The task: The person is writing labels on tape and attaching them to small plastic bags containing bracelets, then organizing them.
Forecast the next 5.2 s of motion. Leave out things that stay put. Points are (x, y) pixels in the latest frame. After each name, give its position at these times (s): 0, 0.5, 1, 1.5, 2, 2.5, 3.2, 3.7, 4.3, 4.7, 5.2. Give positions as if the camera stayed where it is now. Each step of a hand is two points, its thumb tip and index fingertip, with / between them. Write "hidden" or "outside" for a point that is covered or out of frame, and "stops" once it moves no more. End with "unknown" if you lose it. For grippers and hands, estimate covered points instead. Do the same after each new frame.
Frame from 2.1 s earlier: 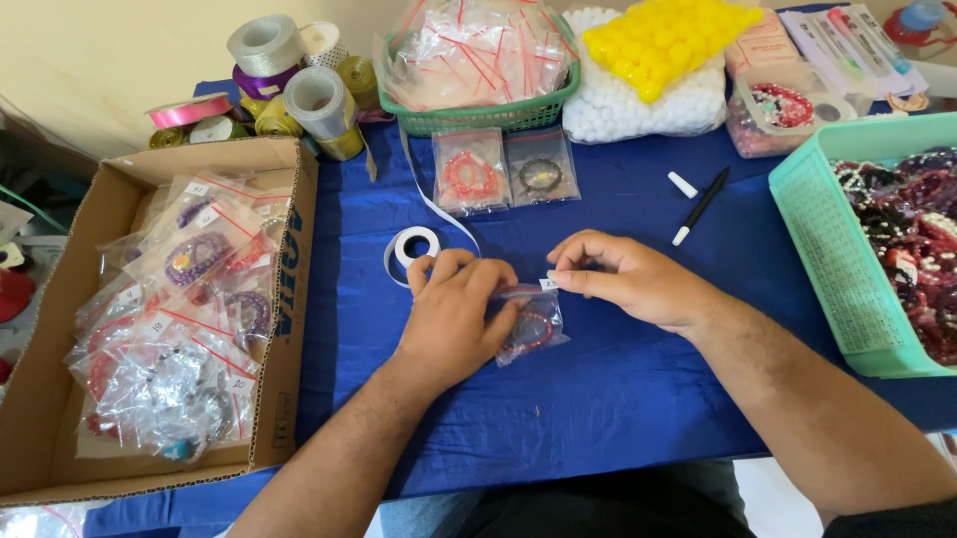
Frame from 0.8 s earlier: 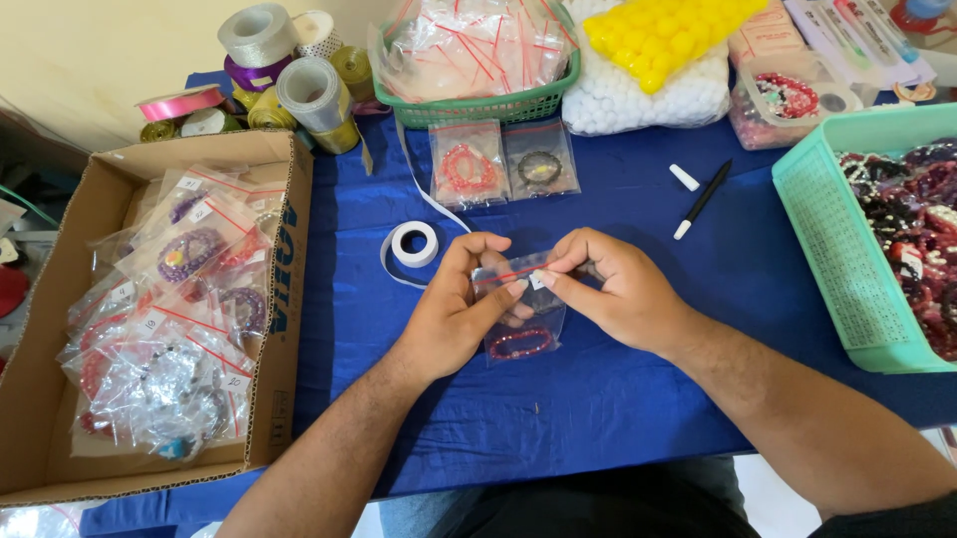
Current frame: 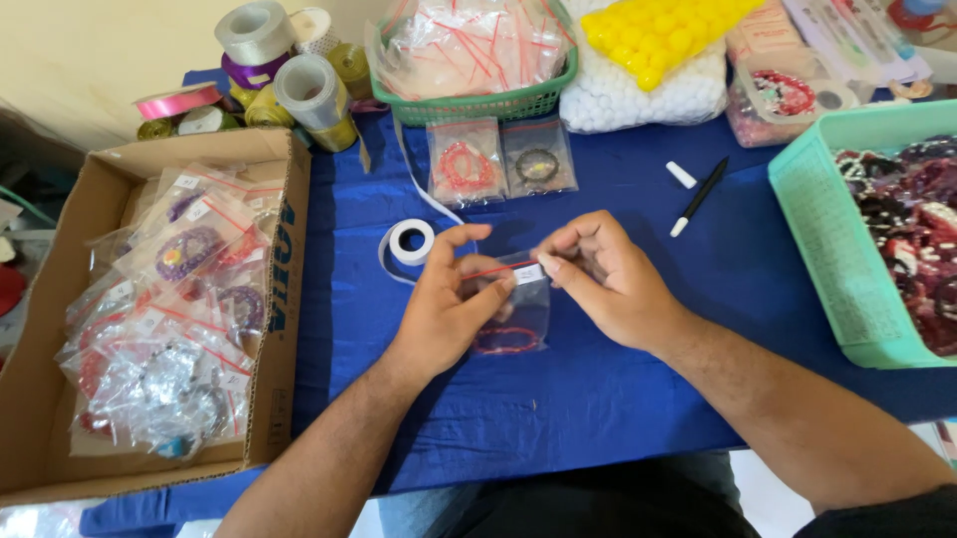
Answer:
zip bag with red bracelet: (510, 306) (287, 283) (256, 292) (229, 299) stops
white label tape roll: (410, 241) (410, 241) (410, 241) (424, 242) (509, 280) (522, 302) (532, 293) (528, 283) (523, 287) stops
black marker with white end: (698, 196) (698, 196) (698, 196) (707, 211) (557, 254) (564, 265) (592, 251) (595, 253) (624, 219) (621, 293) (610, 315)
small white number sticker: (528, 273) (300, 232) (282, 245) (266, 257) stops
left hand: (507, 288)/(483, 237) (269, 253)/(228, 206) (245, 262)/(178, 204) (437, 267)/(428, 252) (524, 302)/(507, 286) (519, 324)/(524, 290) (539, 327)/(534, 279) (527, 304)/(525, 269) (531, 307)/(521, 282) stops
right hand: (554, 268)/(562, 250) (611, 221)/(621, 200) (677, 183)/(701, 174) (708, 195)/(715, 179) (556, 299)/(545, 267) (557, 307)/(546, 279) (583, 286)/(575, 262) (582, 287)/(579, 265) (600, 266)/(606, 221) (579, 292)/(560, 280) (558, 309)/(551, 296)

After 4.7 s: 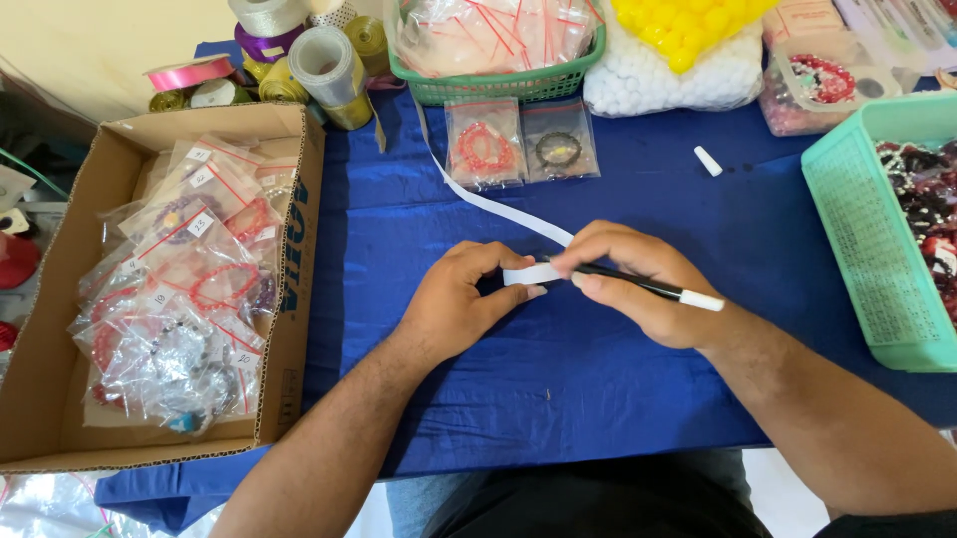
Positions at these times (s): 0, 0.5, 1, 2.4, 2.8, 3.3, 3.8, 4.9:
black marker with white end: (636, 281) (622, 304) (617, 299) (625, 289) (628, 292) (714, 189) (715, 182) (722, 189)
left hand: (535, 298)/(527, 268) (534, 297)/(525, 265) (534, 297)/(525, 266) (535, 294)/(523, 266) (534, 294)/(525, 269) (536, 288)/(522, 261) (536, 289)/(521, 262) (532, 288)/(532, 249)
right hand: (589, 277)/(569, 264) (566, 295)/(559, 281) (559, 290)/(560, 278) (568, 281)/(567, 273) (569, 284)/(570, 279) (677, 151)/(682, 137) (758, 178)/(742, 140) (545, 270)/(558, 243)

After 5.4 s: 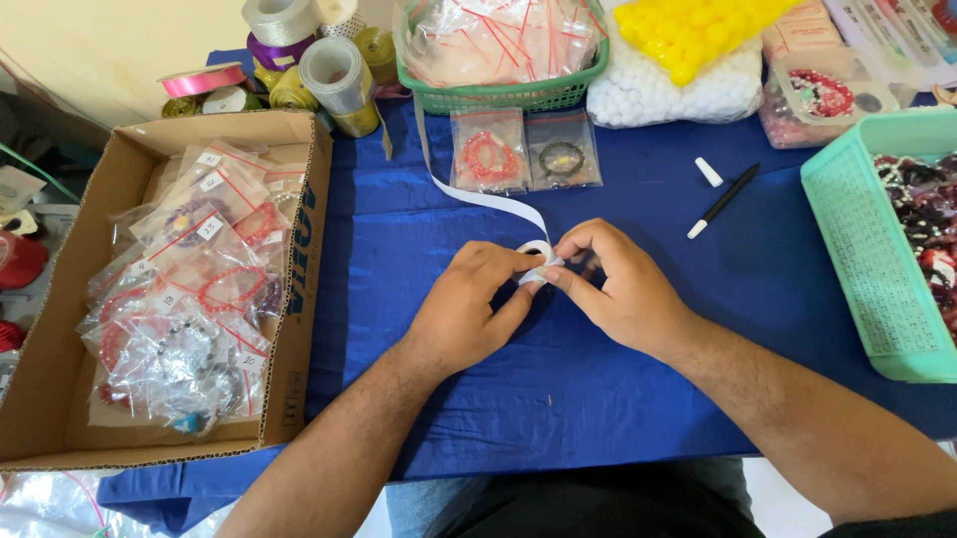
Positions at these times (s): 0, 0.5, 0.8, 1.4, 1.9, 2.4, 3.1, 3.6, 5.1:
zip bag with black bracelet: (562, 151) (562, 151) (562, 151) (558, 234) (538, 290) (542, 293) (546, 295) (543, 281) (436, 263)
white label tape roll: (535, 262) (503, 241) (436, 233) (395, 243) (395, 243) (395, 243) (395, 243) (395, 243) hidden
white sticker numbered 24: (549, 266) (554, 238) (580, 175) (563, 241) (567, 286) (562, 261) (566, 257) (571, 247) (455, 215)
left hand: (535, 290)/(534, 261) (505, 266)/(504, 241) (451, 252)/(446, 234) (506, 267)/(482, 248) (523, 280)/(508, 268) (525, 276)/(518, 261) (529, 281)/(526, 256) (530, 282)/(502, 211) (412, 270)/(376, 175)
right hand: (548, 277)/(562, 257) (556, 277)/(569, 266) (581, 226)/(588, 183) (580, 288)/(577, 246) (571, 301)/(575, 282) (585, 261)/(578, 260) (577, 259)/(585, 254) (579, 250)/(602, 235) (627, 209)/(648, 192)

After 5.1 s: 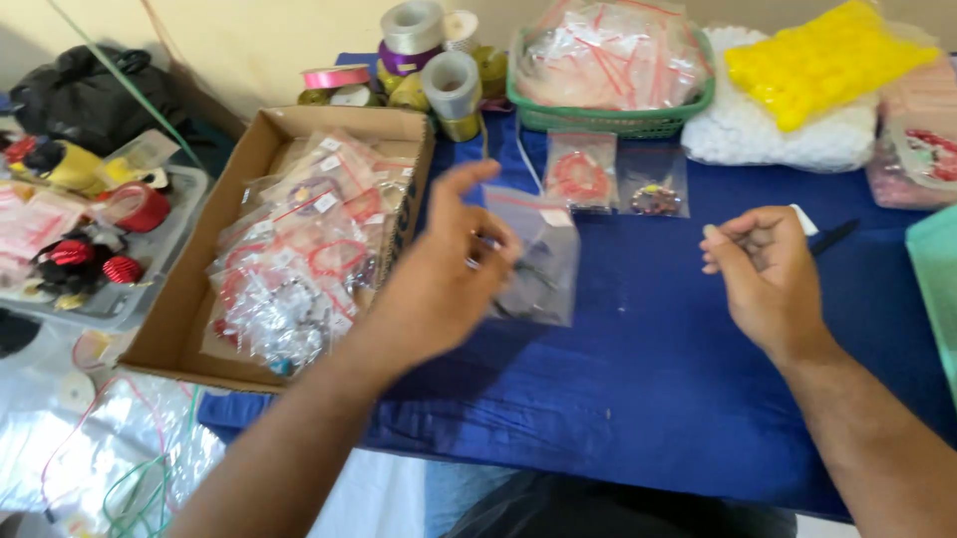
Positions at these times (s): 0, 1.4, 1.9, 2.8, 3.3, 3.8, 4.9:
zip bag with black bracelet: (531, 257) (342, 236) stops
white label tape roll: hidden (500, 240) (611, 290) (625, 291) (618, 284) (613, 287) (610, 288)
black marker with white end: (831, 239) (813, 255) (670, 275) (700, 281) (719, 241) (730, 311) (706, 315)
white sticker numbered 24: (555, 217) (359, 192) stops
left hand: (505, 262)/(488, 172) (501, 264)/(487, 243) (606, 313)/(600, 289) (616, 318)/(612, 287) (615, 306)/(613, 273) stops
right hand: (712, 239)/(738, 225) (810, 241)/(830, 221) (639, 330)/(629, 283) (660, 311)/(663, 286) (701, 294)/(690, 236) (658, 300)/(638, 278) (639, 303)/(640, 293)

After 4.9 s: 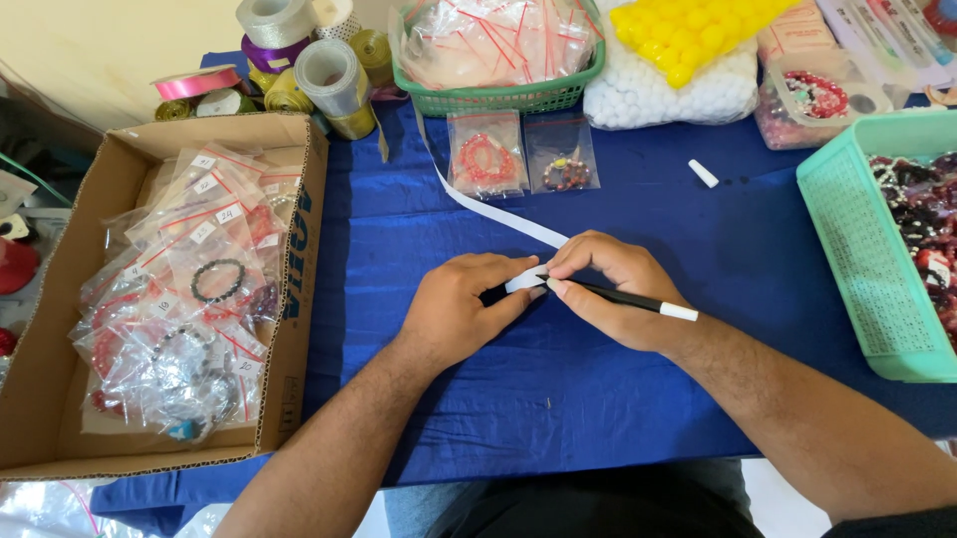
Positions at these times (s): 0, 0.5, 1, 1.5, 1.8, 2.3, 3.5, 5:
white label tape roll: (525, 279) (525, 280) (525, 280) (525, 280) (524, 279) (529, 272) (532, 261) (432, 232)
black marker with white end: (618, 297) (618, 298) (620, 293) (624, 293) (661, 272) (727, 193) stops
white sticker numbered 25: hidden (536, 274) (535, 274) (535, 274) (534, 272) (537, 269) (543, 264) (571, 179)
left hand: (530, 297)/(535, 264) (530, 297)/(538, 264) (531, 297)/(537, 265) (529, 295)/(535, 263) (530, 295)/(535, 263) (531, 288)/(531, 252) (533, 291)/(540, 245) (450, 254)/(441, 239)
right hand: (560, 287)/(559, 277) (556, 293)/(559, 283) (562, 283)/(565, 277) (565, 279)/(564, 275) (594, 236)/(595, 228) (755, 174)/(747, 148) (543, 278)/(554, 247) (572, 239)/(579, 184)

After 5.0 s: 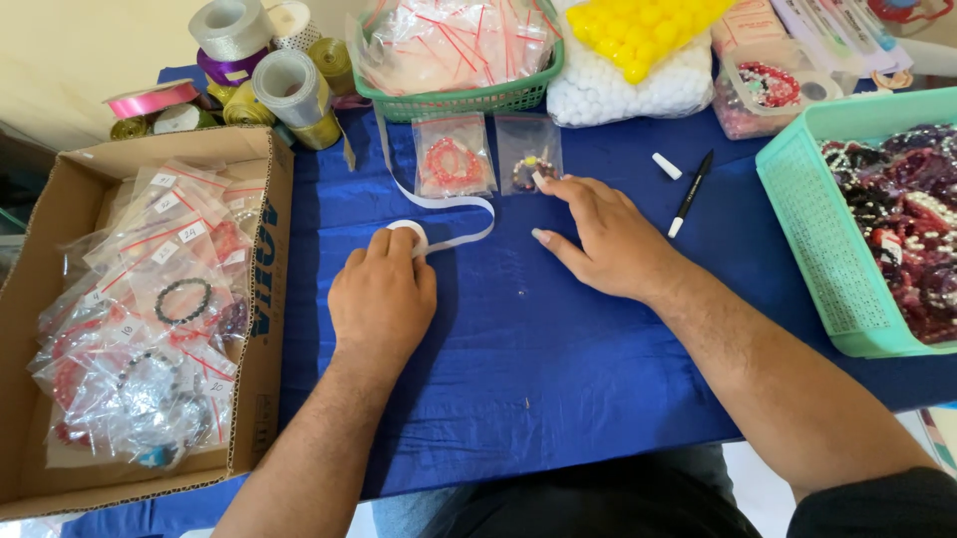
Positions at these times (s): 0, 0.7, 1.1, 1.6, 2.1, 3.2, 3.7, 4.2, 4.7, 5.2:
zip bag with multicolored bracelet: (529, 155) (508, 270) (512, 261) (512, 266) (512, 266) (493, 260) (163, 228) (175, 258) stops
white label tape roll: (405, 239) (400, 242) (400, 242) (400, 242) (400, 242) (400, 242) (400, 242) (400, 242) (405, 240) (454, 248)
black marker with white end: (691, 193) (691, 193) (691, 193) (691, 193) (691, 193) (691, 193) (693, 199) (695, 204) (697, 209) (642, 233)
white sticker numbered 25: (540, 181) (507, 273) (546, 246) (543, 241) (546, 240) (519, 226) (414, 225) (308, 224) (200, 224) (200, 224)
left hand: (423, 261)/(413, 246) (496, 277)/(476, 264) (487, 271)/(483, 263) (480, 260)/(485, 256) (484, 264)/(489, 260) (480, 289)/(454, 252) (165, 251)/(125, 220) (312, 274)/(263, 239) (411, 274)/(399, 258) (463, 273)/(449, 256)
right hand: (544, 239)/(548, 185) (544, 317)/(525, 277) (568, 252)/(570, 244) (559, 246)/(562, 243) (557, 243)/(583, 226) (593, 205)/(604, 191) (615, 183)/(633, 174) (640, 172)/(668, 157) (695, 199)/(716, 164) (614, 220)/(620, 209)

